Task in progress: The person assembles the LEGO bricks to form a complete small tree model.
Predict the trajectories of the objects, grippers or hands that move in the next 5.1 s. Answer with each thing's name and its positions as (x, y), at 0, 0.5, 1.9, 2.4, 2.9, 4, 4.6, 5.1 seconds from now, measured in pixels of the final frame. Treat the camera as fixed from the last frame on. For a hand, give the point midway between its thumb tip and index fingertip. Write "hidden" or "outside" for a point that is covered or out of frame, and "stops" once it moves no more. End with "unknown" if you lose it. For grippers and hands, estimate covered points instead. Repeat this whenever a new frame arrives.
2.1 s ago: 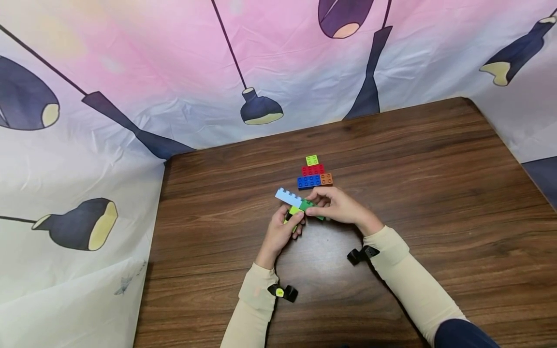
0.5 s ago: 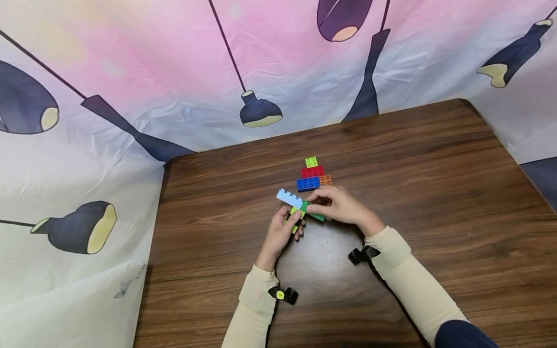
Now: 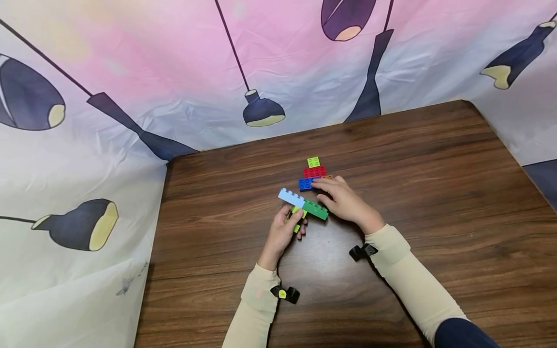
long green LEGO brick: (316, 210) (317, 212) (319, 218) (320, 218) (320, 219) stops
dark blue LEGO brick: (308, 184) (314, 197) (310, 193) (306, 196) stops
right hand: (308, 190) (310, 201) (304, 189) (300, 194) (301, 197) (300, 200) stops

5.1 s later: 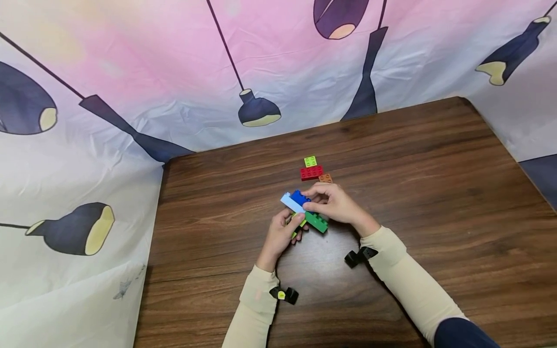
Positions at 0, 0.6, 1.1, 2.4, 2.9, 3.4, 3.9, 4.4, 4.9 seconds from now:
small orange LEGO brick: (326, 179) (326, 179) (326, 179) (321, 192) (317, 199) (314, 204) (313, 206) stops

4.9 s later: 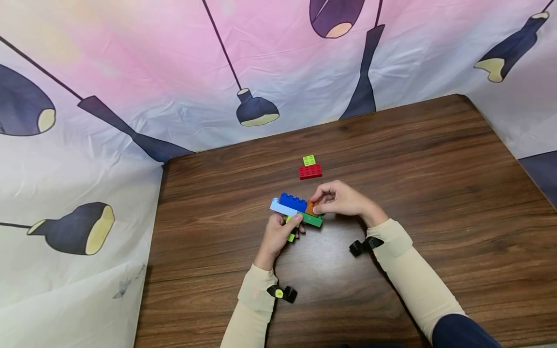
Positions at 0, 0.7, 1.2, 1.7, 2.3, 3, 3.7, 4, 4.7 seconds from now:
red LEGO brick: (311, 171) (311, 171) (311, 171) (311, 171) (311, 171) (311, 171) (310, 172) (313, 182) (310, 192)
left hand: (295, 220) (295, 219) (294, 218) (292, 216) (293, 216) (289, 208) stops
right hand: (307, 208) (307, 210) (305, 210) (304, 210) (304, 210) (304, 209) (309, 174) (311, 187) (304, 193)

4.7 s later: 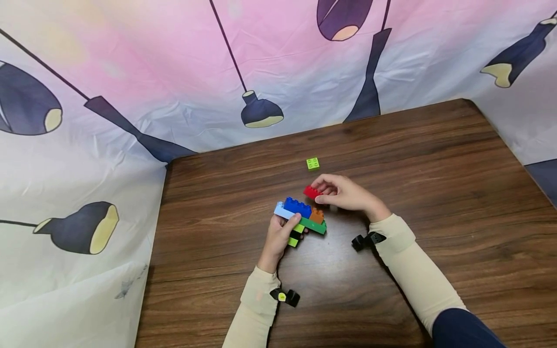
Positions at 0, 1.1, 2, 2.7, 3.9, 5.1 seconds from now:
red LEGO brick: (313, 194) (306, 202) stops
right hand: (308, 195) (302, 205) (299, 206) (297, 205) (297, 208) (300, 168)

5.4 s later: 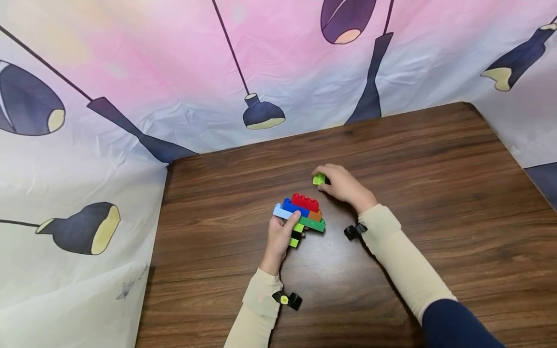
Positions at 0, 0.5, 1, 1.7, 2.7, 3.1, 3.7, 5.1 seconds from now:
LEGO tree model with lime and black trunk: (299, 220) (300, 221) (301, 222) (301, 223) (298, 223) (297, 222) (295, 214) (326, 209)
long green LEGO brick: (312, 224) (313, 225) (314, 227) (314, 228) (311, 229) (310, 228) (309, 217) (339, 208)
dark blue LEGO brick: (296, 208) (297, 207) (298, 209) (298, 210) (296, 211) (295, 210) (289, 205) (320, 204)
small orange LEGO brick: (315, 216) (316, 216) (317, 218) (317, 220) (315, 221) (314, 219) (310, 209) (340, 199)
red LEGO brick: (305, 202) (307, 203) (308, 205) (308, 206) (306, 207) (304, 205) (298, 198) (325, 194)
small lime green LEGO brick: (319, 180) (314, 190) (311, 191) (310, 198) (308, 198) (306, 197) (299, 188) (322, 185)
left hand: (291, 211) (292, 210) (294, 213) (292, 213) (290, 213) (290, 211) (282, 204) (292, 215)
right hand: (308, 181) (307, 189) (304, 190) (304, 199) (303, 201) (299, 198) (301, 195) (335, 199)

